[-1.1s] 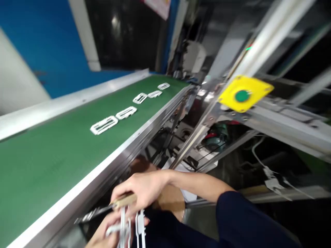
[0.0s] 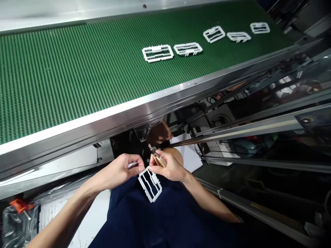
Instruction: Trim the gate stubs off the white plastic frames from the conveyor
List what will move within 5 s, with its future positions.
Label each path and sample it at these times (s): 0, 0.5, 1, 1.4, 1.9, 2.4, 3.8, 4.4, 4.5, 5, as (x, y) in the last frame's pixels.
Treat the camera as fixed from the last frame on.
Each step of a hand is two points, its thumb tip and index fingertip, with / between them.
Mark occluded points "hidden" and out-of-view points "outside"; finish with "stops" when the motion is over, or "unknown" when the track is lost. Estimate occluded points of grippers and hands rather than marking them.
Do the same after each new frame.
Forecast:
cutting nippers with beige handles: (157, 157) (163, 165) (168, 170) (168, 171) (167, 169) (173, 151) (162, 155) (159, 152) (158, 152) (153, 155)
stack of white plastic frames: (132, 165) (131, 172) (135, 171) (138, 172) (140, 172) (133, 186) (133, 188) (133, 178) stops
white plastic frame: (150, 185) (148, 190) (151, 190) (153, 192) (154, 193) (147, 179) (136, 175) (134, 161) stops
left hand: (146, 168)/(141, 173) (146, 170)/(144, 177) (150, 169)/(148, 176) (153, 170)/(150, 178) (155, 170)/(151, 178) (150, 166)/(154, 160) (135, 161)/(145, 157) (131, 150)/(140, 143) (131, 150)/(139, 142) (130, 148)/(137, 141)
right hand: (150, 171)/(154, 165) (163, 172)/(159, 163) (176, 173)/(173, 167) (180, 173)/(175, 167) (182, 167)/(182, 168) (176, 153)/(179, 154) (166, 158)/(170, 160) (153, 160)/(156, 162) (151, 160)/(154, 161) (146, 164)/(148, 163)

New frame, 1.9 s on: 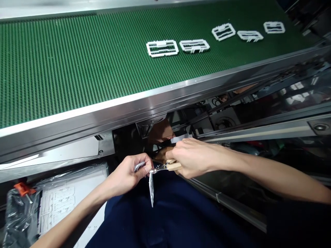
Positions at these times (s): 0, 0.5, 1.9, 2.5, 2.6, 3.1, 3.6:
cutting nippers with beige handles: (167, 166) (174, 149) (163, 152) (159, 149) (159, 148) (153, 151) (154, 149)
stack of white plastic frames: (139, 166) (132, 179) (131, 182) (132, 172) (132, 172) (131, 170) (133, 166)
white plastic frame: (152, 188) (145, 174) (135, 169) (134, 155) (133, 155) (133, 154) (136, 152)
left hand: (154, 165)/(149, 173) (149, 162)/(154, 156) (135, 155)/(146, 152) (132, 144)/(141, 138) (132, 144)/(140, 137) (131, 142)/(139, 136) (133, 143)/(141, 136)
right hand: (182, 165)/(182, 166) (177, 151)/(179, 153) (166, 155)/(170, 157) (153, 155)/(155, 158) (151, 156)/(154, 157) (146, 159)/(148, 159) (144, 159)/(148, 157)

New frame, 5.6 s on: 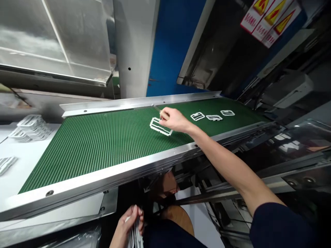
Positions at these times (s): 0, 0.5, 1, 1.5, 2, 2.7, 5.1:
cutting nippers with beige handles: (161, 112) (173, 197) (169, 192) (167, 193) (159, 211) (162, 228) (185, 195)
stack of white plastic frames: (134, 233) (137, 238) (136, 232) (135, 229) (135, 229) (133, 228) (156, 216)
white plastic frame: (161, 127) (165, 224) (158, 218) (158, 219) (148, 236) (146, 247) (153, 214)
left hand: (139, 206)/(141, 215) (153, 210)/(153, 213) (151, 206)/(148, 209) (149, 208)/(146, 215) (146, 216)/(145, 223) (145, 221)/(146, 228) (163, 191)/(169, 194)
right hand: (162, 125)/(163, 122) (164, 214)/(168, 205) (163, 208)/(165, 201) (161, 209)/(164, 202) (154, 226)/(156, 222) (171, 235)/(167, 226) (185, 208)/(186, 200)

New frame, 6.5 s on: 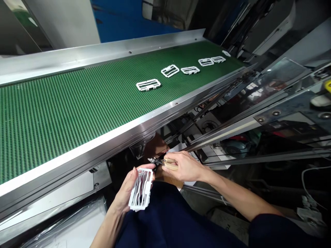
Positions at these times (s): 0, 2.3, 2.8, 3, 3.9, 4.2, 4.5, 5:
cutting nippers with beige handles: (164, 163) (214, 132) (154, 160) (152, 161) (142, 183) (148, 157) (136, 73) (145, 84)
stack of white plastic frames: (140, 191) (155, 152) (134, 174) (133, 177) (137, 174) (141, 186) (135, 189) (120, 200)
white plastic frame: (141, 188) hidden (135, 168) (134, 171) hidden hidden hidden hidden
white plastic frame: (148, 85) (148, 85) (148, 85) (148, 85) (148, 85) (148, 85) (139, 87) (141, 110)
left hand: (138, 167)/(153, 167) (165, 129)/(170, 130) (125, 156)/(133, 153) (123, 159)/(131, 156) (132, 157)/(139, 157) (140, 170)/(140, 166) (136, 171)/(135, 165) (117, 173)/(125, 169)
right hand: (166, 167)/(170, 167) (212, 137)/(211, 135) (146, 173)/(149, 172) (143, 175)/(147, 171) (149, 182)/(146, 180) (149, 169)/(149, 164) (144, 90)/(145, 81) (143, 119)/(138, 100)

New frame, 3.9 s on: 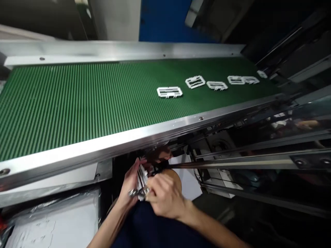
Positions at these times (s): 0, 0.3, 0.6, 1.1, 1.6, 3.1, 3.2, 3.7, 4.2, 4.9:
cutting nippers with beige handles: (145, 193) (161, 169) (170, 77) (186, 94) (166, 163) (154, 172) (152, 172) (142, 189) (156, 155) (148, 192)
stack of white plastic frames: (141, 180) (141, 194) (135, 196) (119, 207) (116, 224) (126, 181) (124, 188) (116, 212) (113, 207) (114, 204)
white plastic frame: (170, 92) (170, 92) (165, 92) (167, 117) (143, 182) (145, 194) (142, 197) (134, 220) stops
left hand: (140, 160)/(146, 161) (144, 175)/(145, 171) (141, 176)/(140, 169) (124, 175)/(132, 173) (135, 189)/(136, 194) (139, 181)/(134, 188) (140, 186)/(136, 194) (133, 205)/(135, 210) (128, 201)/(127, 207) (130, 197)/(126, 205)
right hand: (152, 194)/(149, 190) (159, 185)/(161, 178) (173, 96)/(176, 87) (171, 130)/(171, 108) (154, 178)/(157, 169) (150, 189)/(152, 183) (148, 193)/(150, 184) (139, 211)/(137, 200) (160, 162)/(161, 149) (152, 200)/(146, 185)

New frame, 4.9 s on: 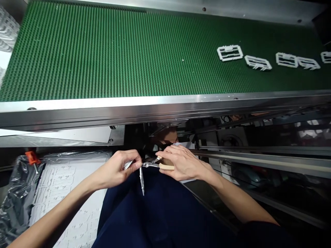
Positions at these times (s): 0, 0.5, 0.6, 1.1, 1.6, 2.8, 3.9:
cutting nippers with beige handles: (159, 163) (159, 164) (158, 164) (163, 155) (167, 151) (163, 166) (167, 149)
stack of white plastic frames: (128, 165) (130, 166) (130, 166) (130, 163) (144, 164) (128, 182) (131, 166)
white plastic frame: (142, 180) (142, 182) (142, 182) (142, 180) (145, 176) (139, 181) (140, 162)
left hand: (142, 163)/(138, 169) (143, 165)/(139, 171) (144, 165)/(139, 172) (145, 160)/(142, 166) (155, 167)/(159, 149) (137, 168)/(150, 163) (134, 149)/(143, 145)
right hand: (162, 171)/(157, 157) (164, 168)/(163, 162) (167, 166)/(166, 162) (171, 161)/(171, 161) (173, 155)/(168, 141) (164, 175)/(163, 160) (159, 156)/(162, 157)

